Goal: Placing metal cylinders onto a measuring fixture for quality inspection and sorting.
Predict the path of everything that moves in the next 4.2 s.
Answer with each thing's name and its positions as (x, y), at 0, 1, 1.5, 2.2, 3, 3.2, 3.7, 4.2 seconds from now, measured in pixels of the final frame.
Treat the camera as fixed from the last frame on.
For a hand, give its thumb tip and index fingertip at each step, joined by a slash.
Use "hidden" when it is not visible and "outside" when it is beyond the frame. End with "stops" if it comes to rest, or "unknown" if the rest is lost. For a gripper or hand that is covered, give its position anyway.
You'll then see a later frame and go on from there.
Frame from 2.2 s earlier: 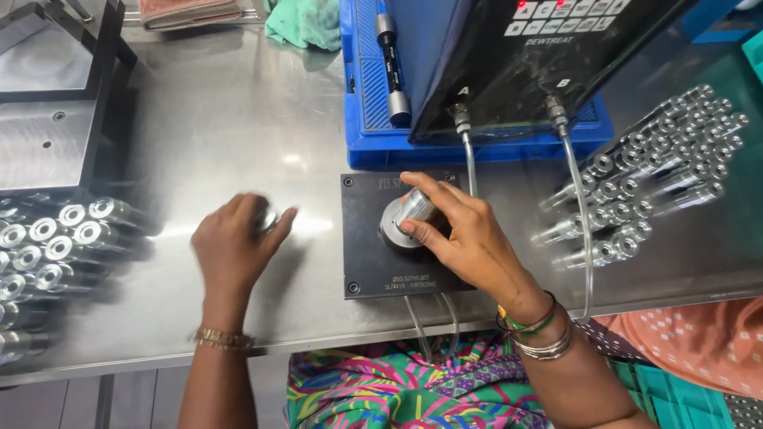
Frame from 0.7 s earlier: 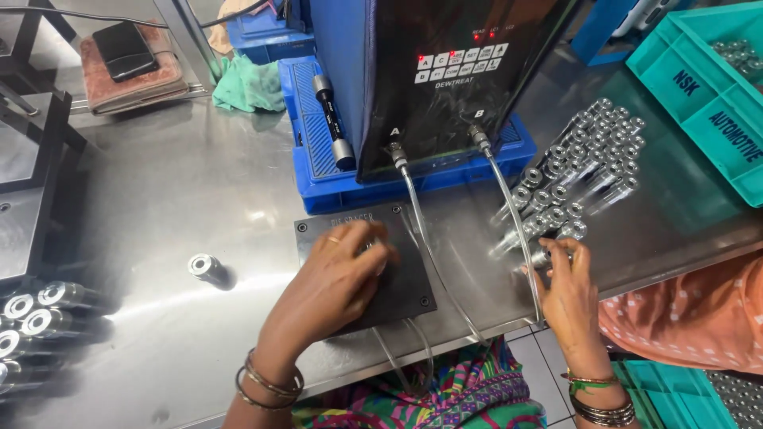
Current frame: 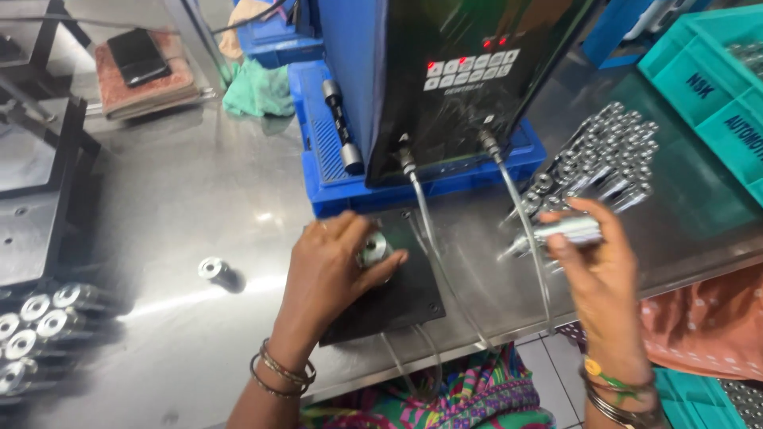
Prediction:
steel cylinder: (374, 248) (211, 256) stops
steel cylinder: (568, 232) (354, 253) (360, 247) (380, 244) (296, 215) (254, 271) (213, 279) (213, 279)
steel cylinder: hidden hidden hidden (567, 251) (404, 250) (366, 244) (364, 252) (359, 245)
left hand: (403, 255)/(369, 238) (286, 245)/(263, 238) (390, 232)/(360, 222) (399, 255)/(388, 228) (340, 209)/(304, 200) (286, 271)/(257, 269) (317, 235)/(302, 224) (378, 234)/(363, 218)
right hand: (554, 235)/(572, 200) (353, 275)/(337, 230) (405, 254)/(401, 219) (550, 259)/(568, 237) (397, 267)/(395, 217) (355, 263)/(350, 215) (353, 275)/(347, 231) (474, 322)/(479, 284)

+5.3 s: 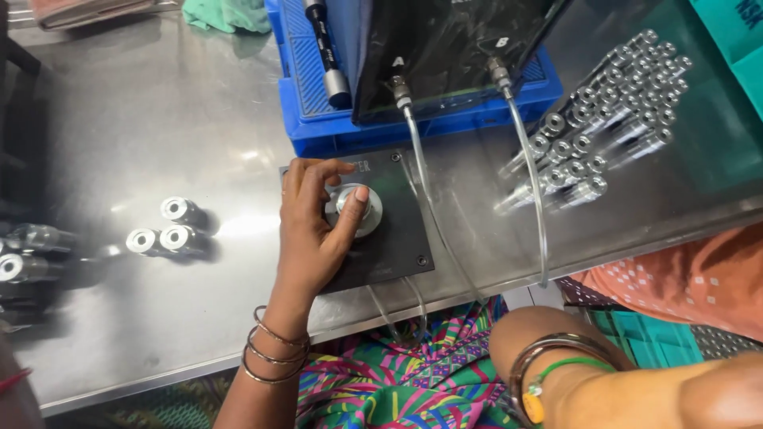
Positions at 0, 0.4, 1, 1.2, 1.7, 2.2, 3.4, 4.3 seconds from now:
steel cylinder: (349, 203) (371, 205) (375, 204) (374, 204) (258, 161) (200, 225) (215, 238) (215, 238)
steel cylinder: hidden hidden (604, 196) (603, 201) (430, 210) (357, 211) (384, 218) (261, 226)
steel cylinder: hidden hidden hidden hidden hidden hidden (578, 208) (363, 211)
left hand: (369, 189)/(353, 172) (403, 219)/(373, 186) (397, 221)/(378, 189) (400, 222)/(377, 187) (304, 168)/(269, 160) (257, 221)/(238, 208) (390, 231)/(397, 193) (285, 228)/(254, 213)

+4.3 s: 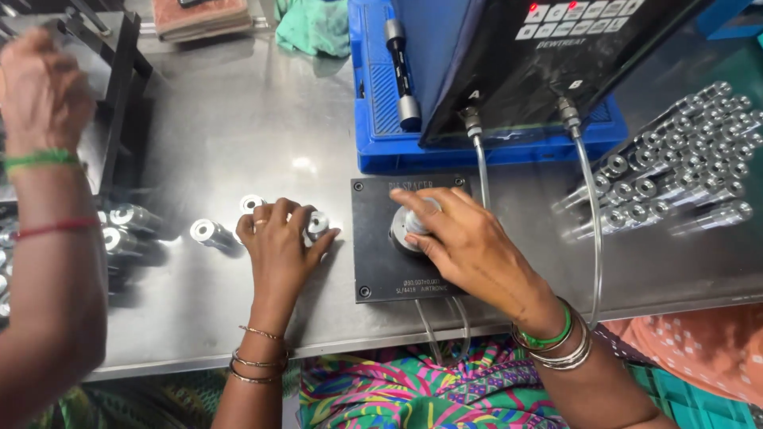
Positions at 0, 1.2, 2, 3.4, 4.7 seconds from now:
steel cylinder: (316, 224) (286, 213) stops
steel cylinder: (417, 219) hidden (440, 214) (263, 264) (246, 255)
steel cylinder: hidden hidden (608, 230) (408, 221) (420, 221)
left hand: (335, 229)/(308, 212) (418, 200)/(402, 185) (427, 243)/(450, 220) (300, 270)/(286, 252) (444, 229)/(419, 194)
right hand: (413, 237)/(402, 185) (416, 232)/(415, 192) (585, 235)/(605, 211) (414, 244)/(401, 199) (602, 189)/(617, 170)

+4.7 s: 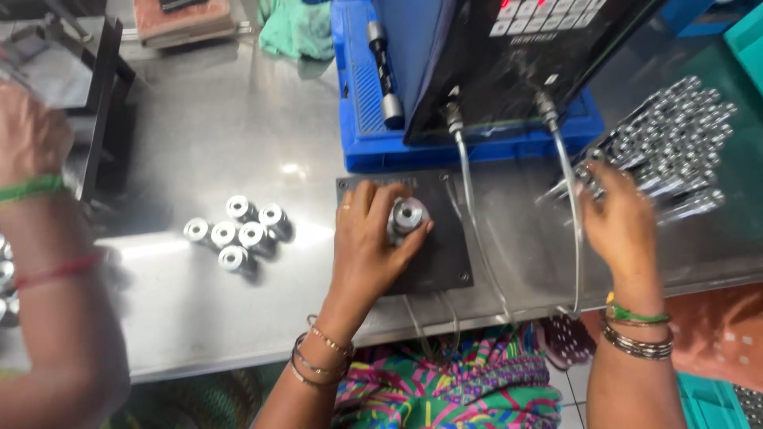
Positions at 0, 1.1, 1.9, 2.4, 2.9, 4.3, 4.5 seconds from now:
steel cylinder: (407, 217) (413, 213) (323, 229) (279, 237) stops
steel cylinder: hidden (615, 195) (395, 221) (412, 210) (426, 206) (264, 258) (246, 250)
steel cylinder: hidden hidden hidden hidden (597, 218) (394, 215) (398, 217)
left hand: (430, 225)/(405, 193) (430, 236)/(421, 199) (295, 253)/(283, 234) (433, 224)/(415, 194) (432, 229)/(430, 203) (286, 270)/(266, 253) (267, 257)/(242, 243)
right hand: (578, 184)/(591, 166) (586, 203)/(610, 168) (396, 246)/(388, 196) (565, 182)/(576, 163) (574, 223)/(605, 199) (394, 241)/(389, 193) (393, 243)/(388, 192)

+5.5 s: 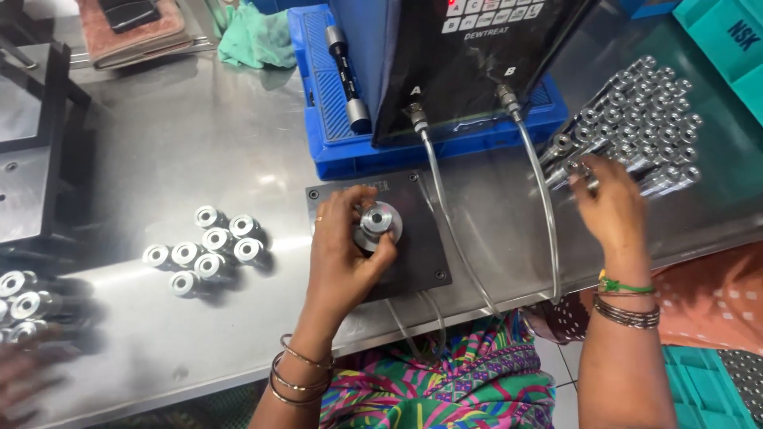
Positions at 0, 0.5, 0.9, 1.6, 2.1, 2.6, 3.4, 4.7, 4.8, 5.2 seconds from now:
steel cylinder: (377, 220) (385, 217) (384, 208) (266, 227) (231, 278) (190, 256) stops
steel cylinder: hidden hidden (572, 192) (379, 209) (365, 223) (376, 225) (377, 202) (222, 254) stops
steel cylinder: hidden hidden hidden hidden hidden hidden (590, 179) (372, 221) (376, 215) (392, 226)
left hand: (387, 238)/(373, 193) (415, 233)/(400, 204) (401, 238)/(390, 192) (304, 241)/(268, 220) (254, 280)/(232, 265) (393, 237)/(364, 204) (404, 219)/(385, 185) (318, 227)/(296, 212) (372, 227)/(345, 203) (391, 238)/(401, 205)
right hand: (571, 176)/(581, 158) (553, 195)/(573, 164) (550, 198)/(567, 176) (371, 236)/(360, 185) (369, 247)/(356, 201) (559, 205)/(583, 174) (565, 188)/(586, 158) (376, 243)/(369, 192) (430, 208)/(426, 170) (541, 185)/(568, 146)

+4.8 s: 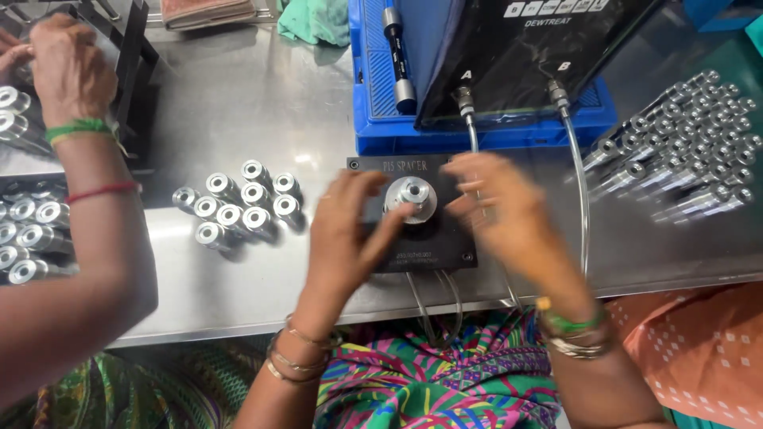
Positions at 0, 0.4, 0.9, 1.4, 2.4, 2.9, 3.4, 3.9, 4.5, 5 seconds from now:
steel cylinder: (414, 193) (428, 206) (425, 190) (412, 147) (278, 210) (287, 208) stops
steel cylinder: hidden hidden (613, 196) (488, 193) (416, 203) (427, 202) (415, 200) (321, 175) (299, 206) (287, 190)
steel cylinder: hidden hidden hidden hidden hidden (599, 159) (640, 185) (419, 186) (411, 197) (411, 197)
left hand: (406, 206)/(382, 180) (423, 220)/(437, 188) (428, 217)/(430, 177) (428, 179)/(403, 144) (307, 226)/(299, 202) (440, 211)/(440, 183) (428, 216)/(427, 177) (349, 193)/(319, 166) (303, 224)/(296, 195) (318, 243)/(313, 227)
right hand: (465, 195)/(466, 157) (581, 188)/(617, 150) (598, 198)/(623, 177) (482, 203)/(492, 159) (592, 141)/(588, 137) (582, 172)/(605, 140) (617, 184)/(641, 165) (404, 206)/(406, 164) (423, 232)/(429, 220) (462, 370)/(456, 351)

